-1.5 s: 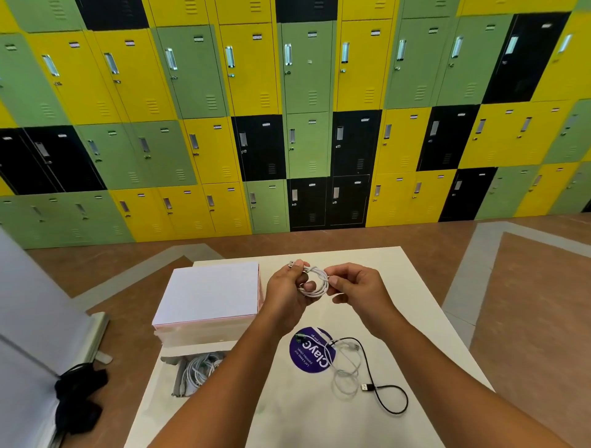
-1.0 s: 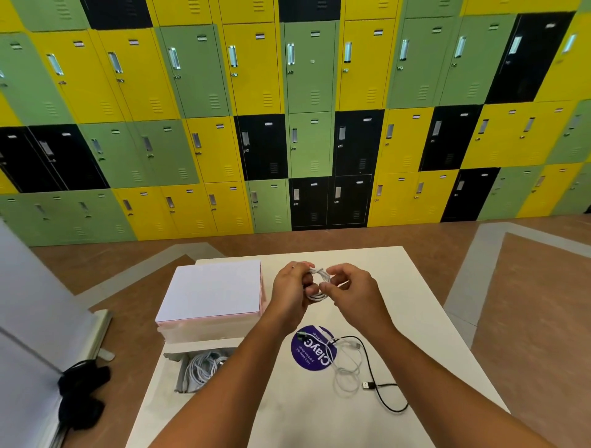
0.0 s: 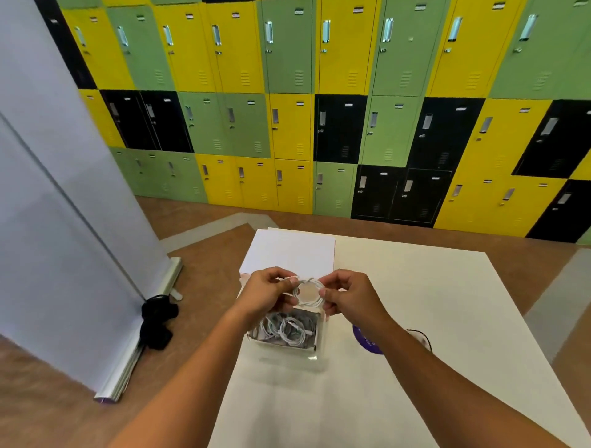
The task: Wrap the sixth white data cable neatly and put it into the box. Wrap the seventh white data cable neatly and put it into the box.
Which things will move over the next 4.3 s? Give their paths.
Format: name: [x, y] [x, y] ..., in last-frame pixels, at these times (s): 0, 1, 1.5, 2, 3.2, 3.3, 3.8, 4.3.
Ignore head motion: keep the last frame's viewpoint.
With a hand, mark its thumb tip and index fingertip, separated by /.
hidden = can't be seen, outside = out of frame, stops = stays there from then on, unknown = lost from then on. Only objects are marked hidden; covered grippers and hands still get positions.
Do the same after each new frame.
white data cable: [307, 293] [293, 328] [291, 332] [288, 333] hidden hidden hidden hidden
white data cable: [408, 357] [408, 357] [408, 357] [408, 357] [395, 354] [401, 345] [418, 312] [419, 292]
left hand: [297, 280]/[298, 281] [285, 320]/[284, 312] [286, 316]/[286, 307] [285, 319]/[283, 312] [394, 341]/[398, 330] [405, 334]/[409, 320] [424, 297]/[430, 307] [402, 275]/[405, 276]
right hand: [323, 292]/[321, 285] [304, 334]/[298, 320] [298, 342]/[294, 319] [298, 344]/[292, 319] [414, 350]/[403, 349] [419, 339]/[406, 338] [452, 288]/[445, 279] [451, 294]/[446, 285]

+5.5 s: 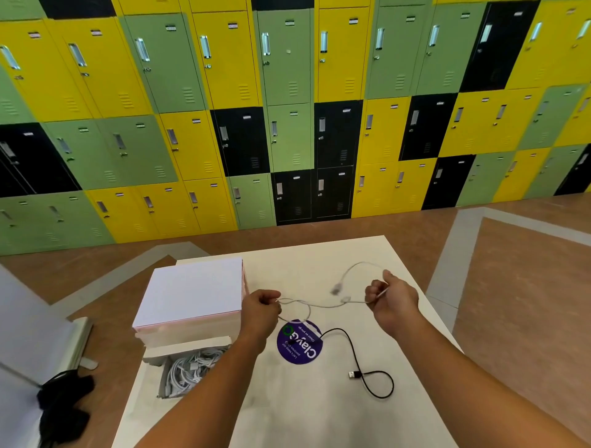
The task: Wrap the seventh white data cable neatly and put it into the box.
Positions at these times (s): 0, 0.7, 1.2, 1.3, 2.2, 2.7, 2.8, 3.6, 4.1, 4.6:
white data cable: [328, 303] [321, 320] [316, 310] [312, 307] [337, 297] [347, 283] [345, 289] [341, 280] [340, 273] [330, 313]
left hand: [274, 305]/[278, 294] [303, 289]/[308, 287] [274, 285]/[281, 274] [268, 287]/[276, 275] [309, 278]/[310, 275] [310, 296]/[306, 286] [310, 284]/[314, 284] [299, 286]/[301, 284] [307, 296]/[313, 304] [301, 278]/[307, 296]
right hand: [379, 278]/[378, 276] [334, 292]/[342, 285] [337, 300]/[341, 299] [346, 299]/[351, 295] [337, 268]/[333, 273] [356, 241]/[350, 241] [351, 245]/[346, 245] [367, 281]/[384, 284] [344, 249]/[338, 256] [325, 274]/[325, 252]

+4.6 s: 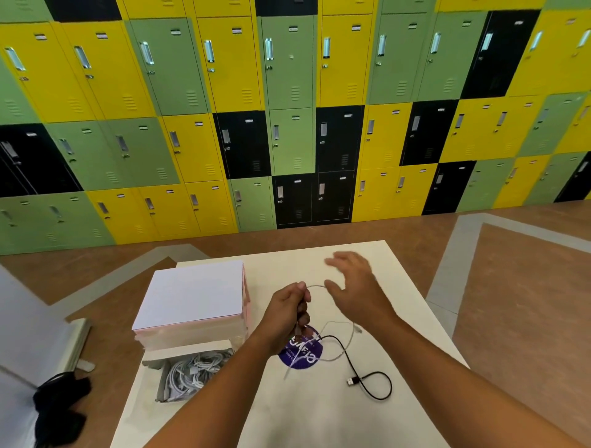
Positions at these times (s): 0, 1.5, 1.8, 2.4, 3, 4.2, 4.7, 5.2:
white data cable: [331, 319] [323, 294] [336, 307] [332, 300] [314, 300] [329, 312] [327, 307] [328, 307]
left hand: [302, 283]/[308, 300] [304, 281]/[316, 299] [313, 284]/[324, 299] [317, 277]/[331, 290] [298, 262]/[314, 265] [322, 282]/[332, 293] [319, 280]/[332, 289] [315, 277]/[325, 293]
right hand: [327, 279]/[326, 257] [313, 288]/[312, 297] [325, 276]/[321, 282] [329, 268]/[325, 277] [319, 303]/[312, 315] [326, 275]/[323, 281] stops

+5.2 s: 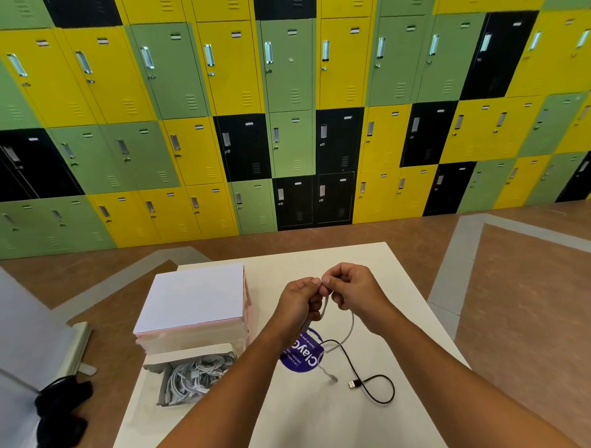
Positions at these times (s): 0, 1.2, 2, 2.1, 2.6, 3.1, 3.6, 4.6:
white data cable: [328, 309] [313, 304] [304, 281] [295, 279] [320, 286] [322, 289] [323, 287] [311, 292]
left hand: [315, 280]/[325, 295] [314, 282]/[326, 289] [287, 266]/[295, 275] [278, 262]/[285, 270] [309, 274]/[314, 284] [315, 277]/[320, 290] [311, 274]/[323, 291] [299, 265]/[308, 280]
right hand: [325, 278]/[322, 282] [315, 298]/[316, 307] [346, 282]/[343, 290] [353, 290]/[349, 299] [335, 269]/[327, 275] [331, 271]/[321, 276] [315, 301]/[312, 284] [304, 296]/[306, 289]

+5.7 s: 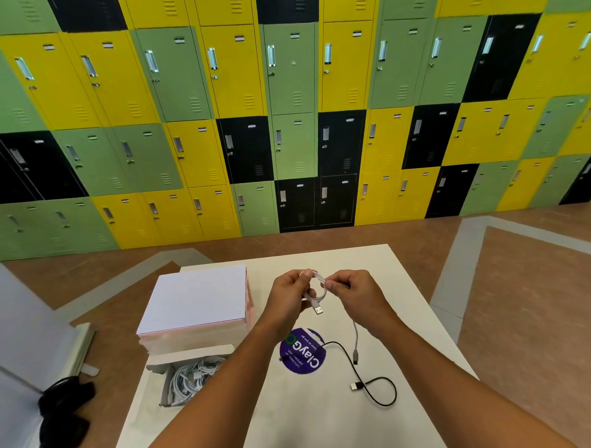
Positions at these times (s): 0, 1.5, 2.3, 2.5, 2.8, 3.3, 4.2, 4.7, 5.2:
white data cable: [317, 289] [317, 286] [297, 283] [300, 281] [307, 281] [316, 290] [313, 303] [315, 287] [321, 290]
left hand: [306, 271]/[319, 277] [305, 265]/[320, 272] [284, 261]/[292, 261] [286, 261]/[296, 262] [295, 265]/[307, 266] [302, 280]/[305, 271] [302, 292]/[315, 302] [302, 278]/[316, 282] [310, 281]/[325, 285]
right hand: [325, 279]/[321, 286] [320, 288]/[311, 293] [316, 365]/[316, 352] [307, 355]/[302, 330] [303, 293]/[305, 295] [328, 298]/[329, 298] [335, 299]/[328, 287] [337, 274]/[333, 279] [328, 283]/[330, 278]

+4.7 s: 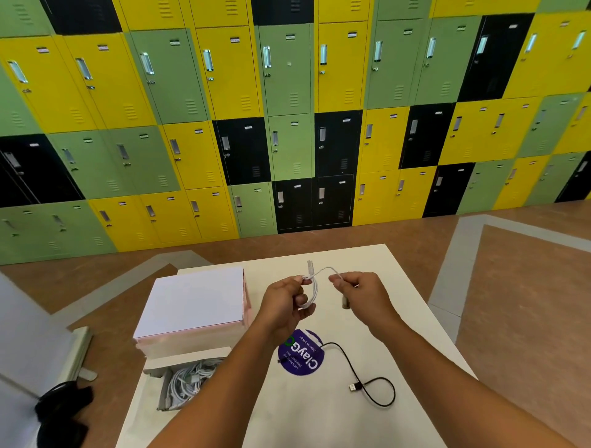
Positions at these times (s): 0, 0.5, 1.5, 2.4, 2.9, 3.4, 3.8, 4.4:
white data cable: [312, 288] [318, 291] [304, 289] [299, 291] [315, 288] [319, 284] [321, 293] [312, 296]
left hand: [298, 279]/[313, 283] [307, 283]/[322, 286] [290, 279]/[302, 279] [289, 276]/[292, 279] [304, 282]/[304, 281] [306, 280]/[303, 277] [318, 287]/[318, 287] [307, 288]/[308, 288]
right hand: [334, 275]/[330, 280] [325, 284]/[327, 279] [312, 322]/[311, 301] [330, 310]/[319, 306] [337, 293]/[339, 288] [333, 285]/[326, 275] [323, 294]/[329, 280] [326, 304]/[322, 295]

